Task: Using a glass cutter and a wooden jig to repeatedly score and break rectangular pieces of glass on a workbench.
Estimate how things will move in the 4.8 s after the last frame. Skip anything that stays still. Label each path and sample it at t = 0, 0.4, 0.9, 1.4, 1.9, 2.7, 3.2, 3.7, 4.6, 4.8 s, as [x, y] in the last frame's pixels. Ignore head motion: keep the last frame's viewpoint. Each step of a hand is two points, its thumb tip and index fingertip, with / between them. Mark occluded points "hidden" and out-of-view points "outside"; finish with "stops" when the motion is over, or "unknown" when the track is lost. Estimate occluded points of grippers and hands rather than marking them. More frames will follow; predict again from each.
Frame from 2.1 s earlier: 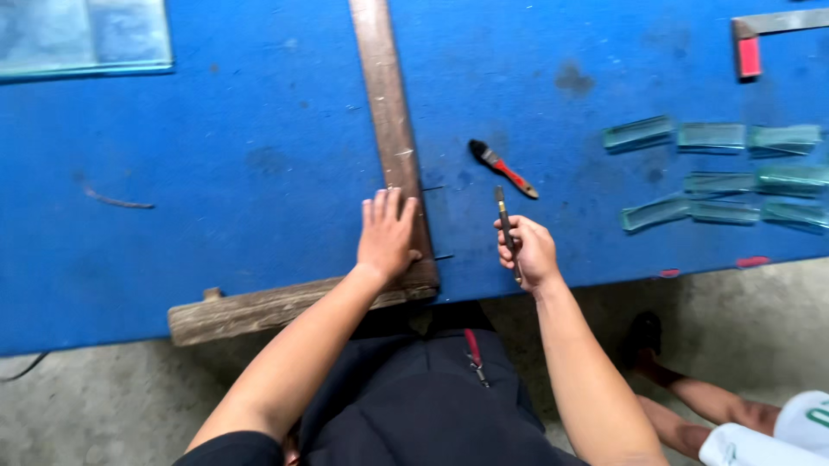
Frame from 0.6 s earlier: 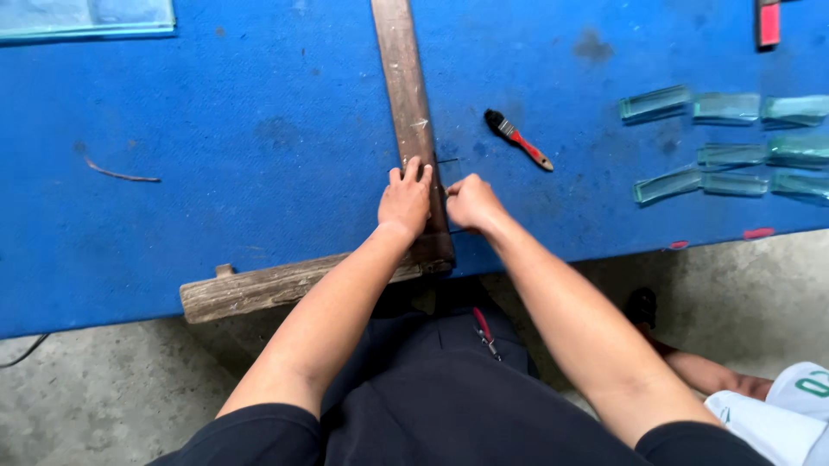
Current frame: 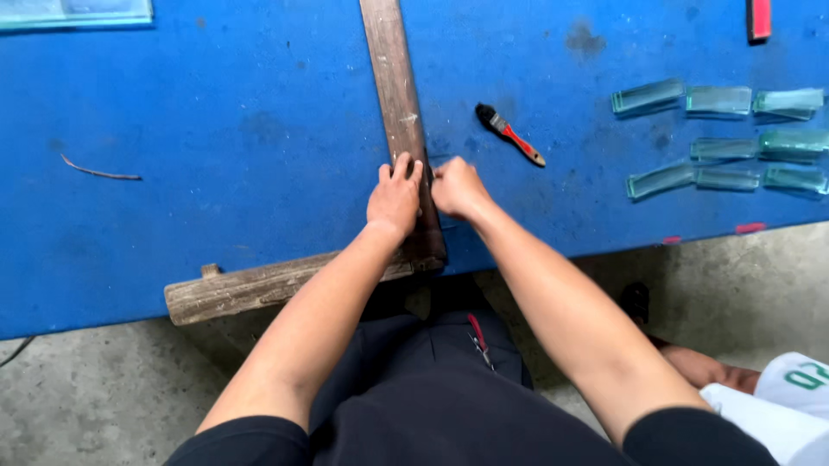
wooden L-shaped jig: [403, 119] [406, 121] [410, 128] [350, 134] [336, 134] stops
pen-style glass cutter: [434, 177] [448, 235] [517, 227] [598, 195] stops
red-handled paintbrush: [509, 135] [509, 135] [509, 135] [511, 139] [512, 196] [477, 224] [477, 223] [474, 243] stops
small rectangular glass pane: [438, 214] [438, 214] [438, 214] [438, 214] [460, 199] [473, 180] [476, 164] [451, 162] [449, 168] [451, 169]
narrow glass strip: hidden hidden hidden hidden hidden hidden hidden [484, 148] [662, 139] [664, 150]
left hand: [419, 215]/[417, 164] [421, 217]/[419, 166] [428, 304]/[419, 219] [314, 297]/[330, 238] [439, 246]/[438, 161] [462, 210]/[471, 125] [472, 200]/[458, 125] [457, 179]/[432, 145] [442, 217]/[444, 132] [444, 217]/[444, 131]
right hand: [437, 180]/[428, 178] [452, 239]/[447, 231] [516, 240]/[515, 229] [515, 149]/[528, 131] [512, 203]/[520, 194] [475, 234]/[481, 215] [473, 233]/[487, 211] [484, 139]/[489, 118] [618, 162]/[691, 107] [627, 164]/[699, 120]

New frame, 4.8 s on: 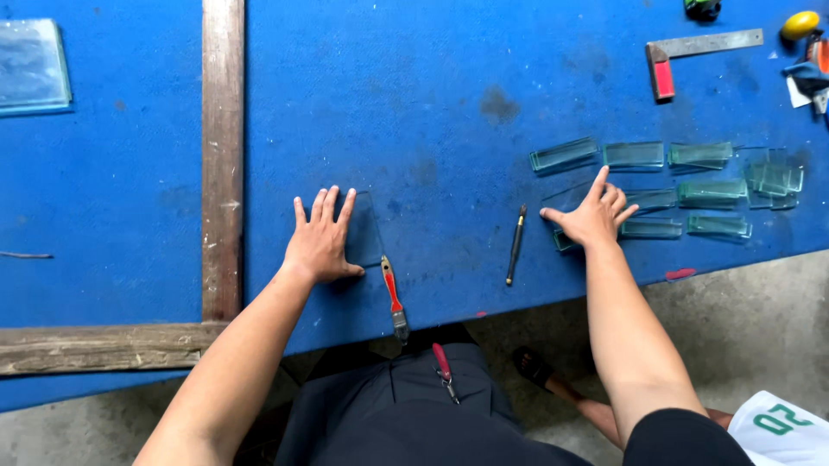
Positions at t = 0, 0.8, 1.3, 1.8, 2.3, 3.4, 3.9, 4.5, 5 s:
wooden L-shaped jig: [223, 205] [218, 208] [292, 200] [306, 205] [311, 201] [320, 194] stops
red-handled paintbrush: [394, 300] [394, 300] [403, 276] [443, 300] [443, 300] [447, 252] [389, 211] [398, 264] [424, 173]
small rectangular glass pane: [354, 232] [347, 232] [338, 242] [349, 245] [347, 245] [339, 250] stops
left hand: [360, 276]/[353, 191] [251, 321]/[197, 292] [352, 308]/[287, 264] [358, 252]/[282, 222] [344, 247]/[281, 213] [339, 234]/[300, 220] [333, 239]/[303, 224] stops
right hand: [543, 213]/[606, 169] [348, 228]/[368, 188] [401, 297]/[404, 254] [368, 275]/[341, 198] [365, 274]/[327, 206] [432, 258]/[432, 248] [377, 212]/[374, 201] [389, 269]/[381, 272] [416, 170]/[418, 171]

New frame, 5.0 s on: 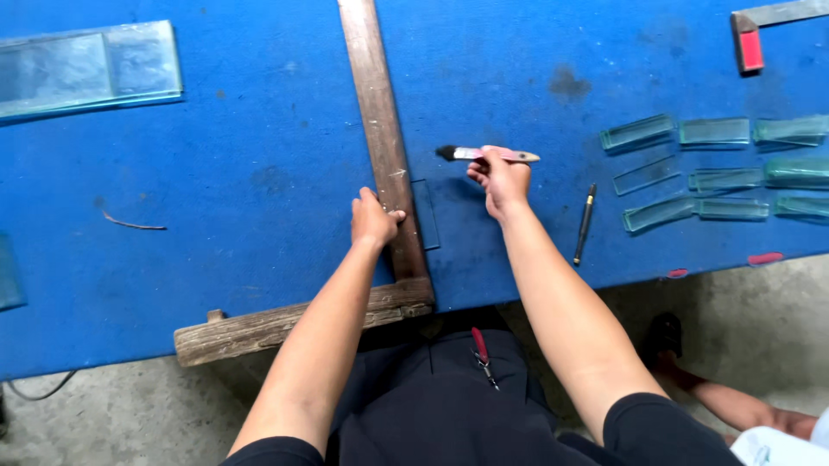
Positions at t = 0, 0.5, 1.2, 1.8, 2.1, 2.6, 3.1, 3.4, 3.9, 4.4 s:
pen-style glass cutter: [584, 225] [591, 209] [446, 232] [422, 200] [411, 195] [406, 188] [392, 188] [394, 195] [398, 207] [417, 266]
red-handled paintbrush: [487, 154] [512, 138] stops
left hand: [404, 217]/[375, 202] [404, 214]/[375, 197] [451, 216]/[449, 206] [407, 232]/[401, 191] [403, 235]/[397, 191] [402, 236]/[395, 191] [398, 232]/[392, 188] stops
right hand: [483, 149]/[484, 150] [581, 215]/[594, 215] [442, 244]/[451, 236] [422, 203]/[420, 193] [413, 197]/[414, 188] [415, 184]/[413, 195] [406, 190]/[403, 202] [407, 201]/[406, 204] [410, 210]/[410, 209] [423, 268]/[423, 270]

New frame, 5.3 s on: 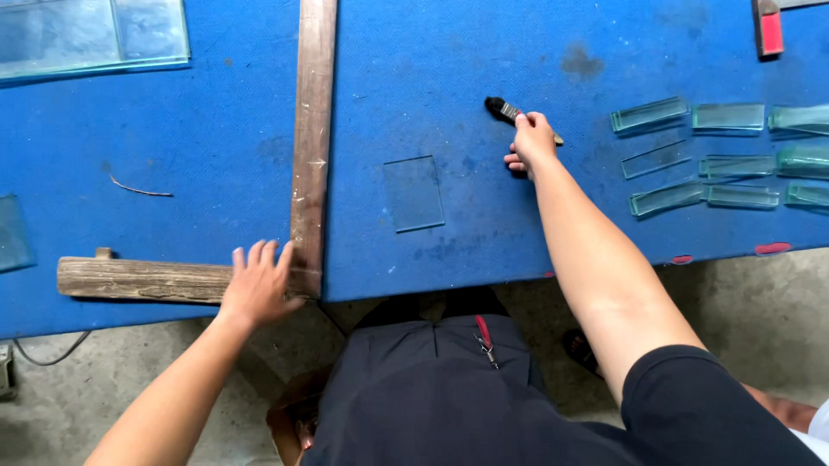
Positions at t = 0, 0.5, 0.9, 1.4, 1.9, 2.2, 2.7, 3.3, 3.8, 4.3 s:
pen-style glass cutter: [511, 217] [563, 204] stops
red-handled paintbrush: [521, 119] [484, 218] [472, 231] [473, 230] [471, 246] [471, 246] [471, 246] [471, 246] [471, 246] [515, 221]
small rectangular glass pane: [413, 194] [430, 188] [461, 172] [464, 176] [452, 176] stops
narrow glass strip: hidden hidden hidden hidden hidden [473, 153] [482, 160] [669, 138] [663, 149] [663, 149]
left hand: [300, 307]/[290, 244] [424, 233]/[441, 153] [456, 216]/[467, 131] [458, 218]/[475, 143] [456, 196]/[440, 159] [454, 195]/[438, 157] [452, 195]/[429, 156] [450, 194]/[425, 156] [338, 204]/[312, 185] [341, 241]/[307, 209]
right hand: [518, 115]/[525, 116] [485, 231]/[482, 220] [468, 245]/[474, 239] [468, 245]/[472, 235] [509, 158]/[506, 154] [480, 139]/[480, 138] [482, 208]/[459, 136] [625, 167]/[703, 117] [580, 174]/[601, 159] [510, 223]/[522, 202]

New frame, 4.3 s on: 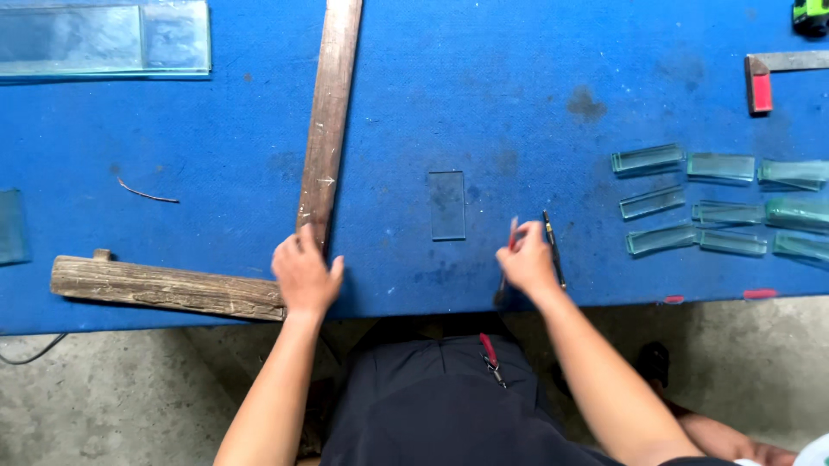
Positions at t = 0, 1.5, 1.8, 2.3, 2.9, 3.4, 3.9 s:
wooden L-shaped jig: [320, 181] [388, 178] [374, 180] [374, 178] [383, 179] [390, 166] [400, 169]
red-handled paintbrush: [510, 255] [583, 199] stops
small rectangular glass pane: [447, 206] [434, 229] [442, 230] [438, 228] [644, 239] [697, 278] [697, 278]
left hand: [337, 261]/[305, 226] [412, 236]/[377, 215] [389, 238]/[357, 217] [386, 241]/[352, 218] [384, 244]/[349, 219] [386, 236]/[349, 211] [369, 293]/[353, 271]
right hand: [505, 254]/[518, 235] [444, 266]/[417, 197] [463, 241]/[475, 183] [446, 241]/[450, 238] [628, 237]/[632, 229] [652, 281]/[650, 285] [502, 281]/[499, 272]

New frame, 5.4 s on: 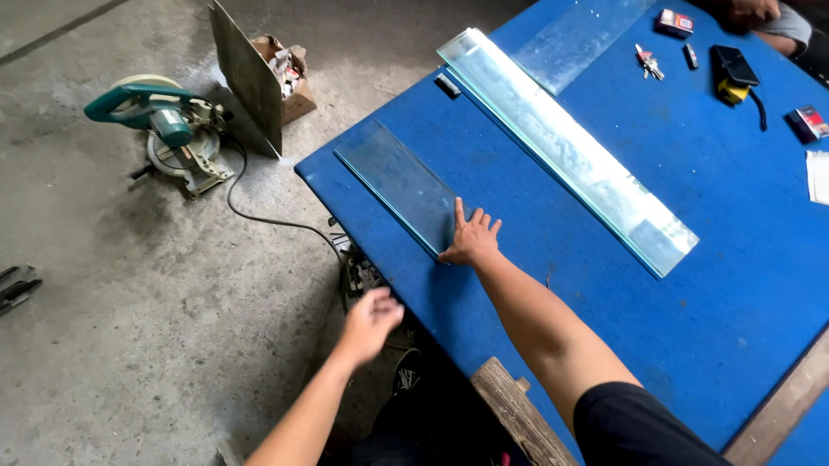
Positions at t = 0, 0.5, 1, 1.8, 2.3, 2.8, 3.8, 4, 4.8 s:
wooden L-shaped jig: [788, 408] [788, 408] [788, 408] outside outside outside outside stops
long clear glass sheet: [399, 189] [422, 211] [549, 232] outside outside outside outside outside outside
left hand: [403, 312]/[388, 292] [391, 192]/[390, 197] [481, 214]/[478, 210] outside outside outside outside outside outside
right hand: [433, 263]/[460, 198] [455, 278]/[488, 210] [622, 300]/[672, 305] outside outside outside outside outside outside

